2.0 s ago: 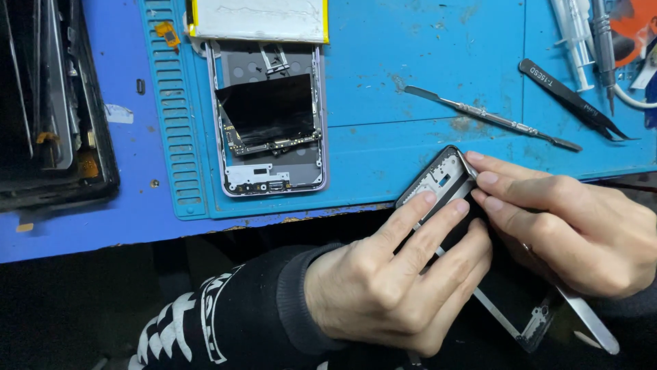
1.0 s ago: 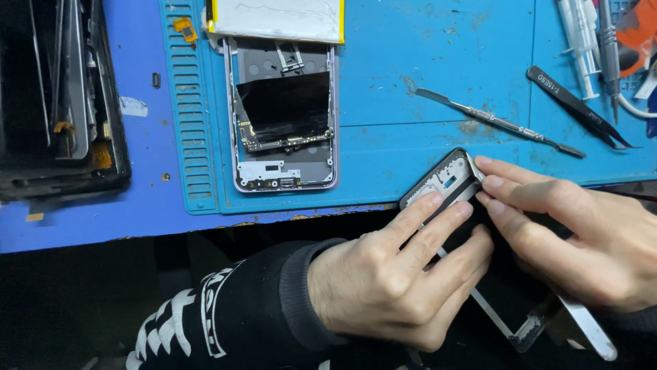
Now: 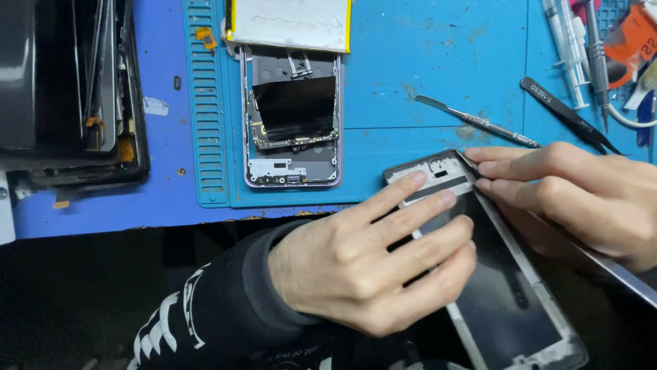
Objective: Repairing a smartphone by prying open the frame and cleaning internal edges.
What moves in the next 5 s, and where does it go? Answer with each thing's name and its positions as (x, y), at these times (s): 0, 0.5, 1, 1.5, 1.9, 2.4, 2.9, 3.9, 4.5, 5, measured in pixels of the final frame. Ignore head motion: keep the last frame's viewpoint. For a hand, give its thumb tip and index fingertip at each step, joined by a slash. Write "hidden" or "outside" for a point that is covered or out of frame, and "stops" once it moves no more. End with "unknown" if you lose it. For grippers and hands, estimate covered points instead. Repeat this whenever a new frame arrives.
black and silver phone display frame: (485, 269) (430, 257) (430, 256) (427, 256) (427, 256) (425, 257) (420, 253) stops
flat-handled silver scalpel: (567, 238) (546, 240) (555, 238) (555, 229) (555, 228) (540, 224) (505, 218) stops
left hand: (440, 268)/(458, 243) (430, 244)/(430, 233) (427, 245)/(429, 232) (428, 243)/(426, 236) (428, 246)/(427, 236) (422, 245)/(428, 230) (420, 264)/(427, 248) (420, 271)/(423, 259) stops
right hand: (506, 214)/(495, 192) (501, 211)/(492, 193) (510, 206)/(492, 190) (518, 207)/(497, 189) (513, 199)/(492, 187) (504, 207)/(478, 190) (483, 203)/(458, 183) (473, 206)/(441, 186) (467, 202)/(442, 186) (475, 211)/(443, 190)

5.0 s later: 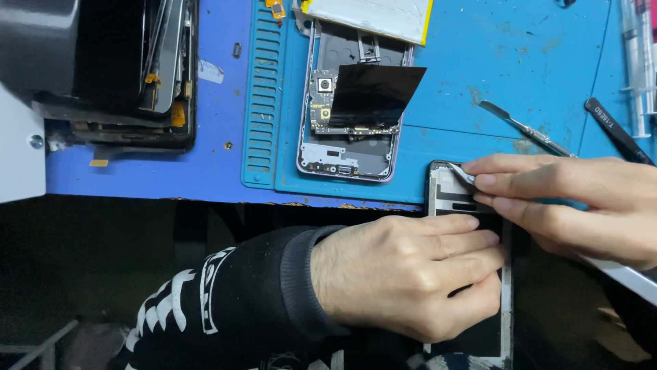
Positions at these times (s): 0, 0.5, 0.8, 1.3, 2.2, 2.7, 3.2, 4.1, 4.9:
flat-handled silver scalpel: (562, 239) (555, 238) (550, 237) (547, 238) (561, 235) (600, 235) (591, 255) (585, 260) (582, 267)
right hand: (522, 231)/(494, 205) (517, 230)/(493, 202) (505, 233)/(480, 204) (512, 228)/(488, 199) (506, 203)/(507, 197) (519, 208)/(532, 206) (523, 208)/(542, 215) (524, 211)/(540, 215) (530, 219)/(524, 210)

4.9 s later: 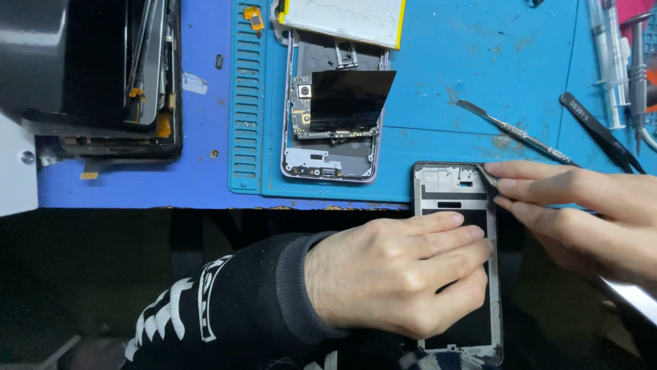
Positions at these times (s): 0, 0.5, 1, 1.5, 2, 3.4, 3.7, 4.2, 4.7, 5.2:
black and silver phone display frame: (458, 264) (460, 262) (459, 261) (458, 261) (463, 261) (537, 257) (503, 224) (527, 221) (525, 215) (519, 215)
flat-handled silver scalpel: (575, 257) (621, 234) (591, 233) (589, 253) hidden (631, 323) (581, 317) outside (644, 256) (628, 313)
left hand: (460, 281)/(461, 269) (463, 279)/(463, 269) (463, 282)/(461, 270) (462, 278)/(459, 268) (470, 274)/(471, 265) (565, 314)/(543, 196) (511, 269)/(553, 245) (525, 259)/(557, 231) (531, 260)/(551, 224) (531, 258)/(550, 225)
right hand: (522, 211)/(516, 203) (553, 197)/(562, 203) (526, 193)/(536, 201) (519, 202)/(528, 202) (592, 156)/(600, 149) (590, 277)/(613, 253) (562, 294)/(576, 257) (638, 234)/(606, 247) (595, 219)/(614, 220) (566, 228)/(606, 227)

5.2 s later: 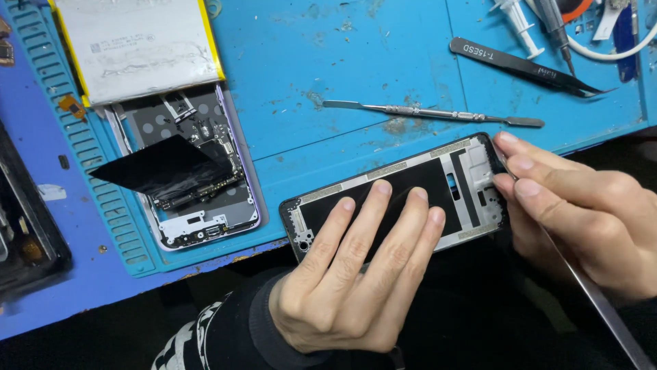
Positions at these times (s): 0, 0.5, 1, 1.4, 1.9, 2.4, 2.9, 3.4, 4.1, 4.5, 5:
black and silver phone display frame: (393, 200) (393, 200) (384, 210) (381, 212) (378, 215) (374, 218) (370, 220) (360, 224) (347, 231) (343, 233) (341, 232)
flat-handled silver scalpel: (575, 272) (560, 282) (593, 238) (598, 226) (591, 216) (585, 208) (546, 219) (525, 213) (480, 211) (470, 208) (450, 216)
left hand: (413, 247)/(430, 202) (412, 246)/(430, 202) (391, 256)/(415, 217) (387, 252)/(413, 220) (387, 251)/(409, 219) (384, 258)/(407, 221) (382, 258)/(402, 226) (375, 263)/(391, 234) (364, 275)/(371, 243) (360, 279)/(361, 245) (355, 279)/(358, 247)
right hand: (501, 179)/(529, 173) (504, 189)/(513, 178) (551, 195)/(527, 178) (548, 186)/(524, 185) (552, 183)/(528, 180) (542, 185)/(519, 182) (511, 203)/(479, 189) (489, 199)/(457, 188) (446, 196)/(401, 182) (430, 190)/(392, 184) (411, 193)/(364, 185)

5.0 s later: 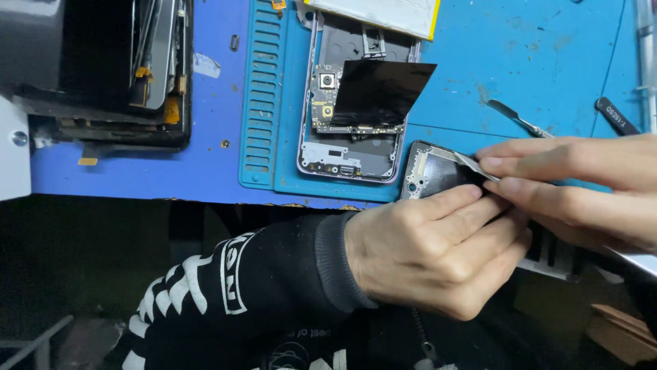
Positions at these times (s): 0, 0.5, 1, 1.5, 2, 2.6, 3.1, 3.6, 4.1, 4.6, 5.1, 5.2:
black and silver phone display frame: (490, 210) (487, 210) (482, 208) (481, 208) (481, 205) (487, 208) (502, 212) (491, 213) (491, 215) (491, 214) (504, 220) (518, 228)
flat-handled silver scalpel: (573, 226) (552, 220) (538, 213) (547, 210) (542, 210) (577, 224) (597, 227) (566, 231) (559, 230) (574, 229) (593, 240) (569, 231)
left hand: (493, 253)/(507, 226) (495, 256)/(505, 226) (489, 252)/(498, 225) (489, 250)/(496, 223) (490, 252)/(501, 220) (494, 251)/(513, 218) (501, 250)/(528, 227) (494, 255)/(511, 227) (495, 252)/(513, 227) (495, 249)/(513, 225) (503, 257)/(531, 232) (500, 263)/(525, 241)
right hand: (521, 202)/(495, 181) (509, 206)/(481, 175) (495, 195)/(472, 172) (493, 183)/(480, 170) (491, 181)/(478, 167) (529, 198)/(520, 182) (527, 199)/(524, 184) (530, 215)/(494, 177) (525, 214)/(493, 180) (536, 208)/(503, 179) (527, 215)/(504, 178) (520, 209)/(507, 182)

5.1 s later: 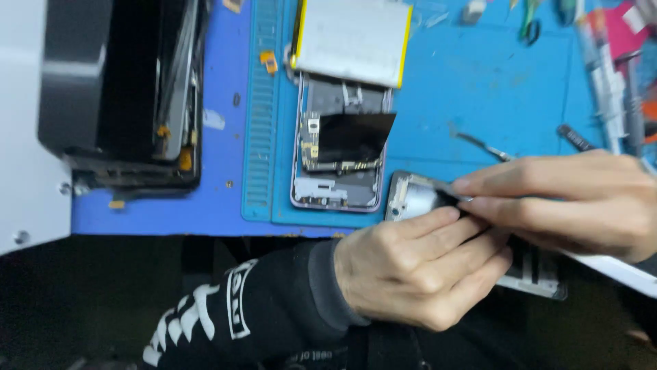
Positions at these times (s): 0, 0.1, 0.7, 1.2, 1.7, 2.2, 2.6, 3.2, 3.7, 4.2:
black and silver phone display frame: (476, 234) (489, 241) (508, 227) (498, 223) (485, 241) (474, 237) (474, 237) (475, 235) (468, 234) (467, 233)
flat-handled silver scalpel: (560, 250) (536, 242) (528, 214) (585, 240) (592, 264) (593, 260) (611, 268) (612, 268) (620, 254) (598, 301)
left hand: (479, 268)/(500, 243) (477, 273)/(496, 252) (484, 256)/(522, 237) (495, 254)/(522, 238) (483, 271)/(509, 254) (477, 261)/(496, 246) (477, 263)/(496, 245) stops
right hand: (503, 231)/(478, 199) (493, 225)/(478, 202) (487, 202)/(480, 186) (518, 219)/(514, 205) (546, 256)/(539, 238) (545, 245)/(552, 238) (555, 253)/(564, 247) (557, 243)/(573, 243) (579, 244)/(561, 231) (560, 256)/(541, 240)

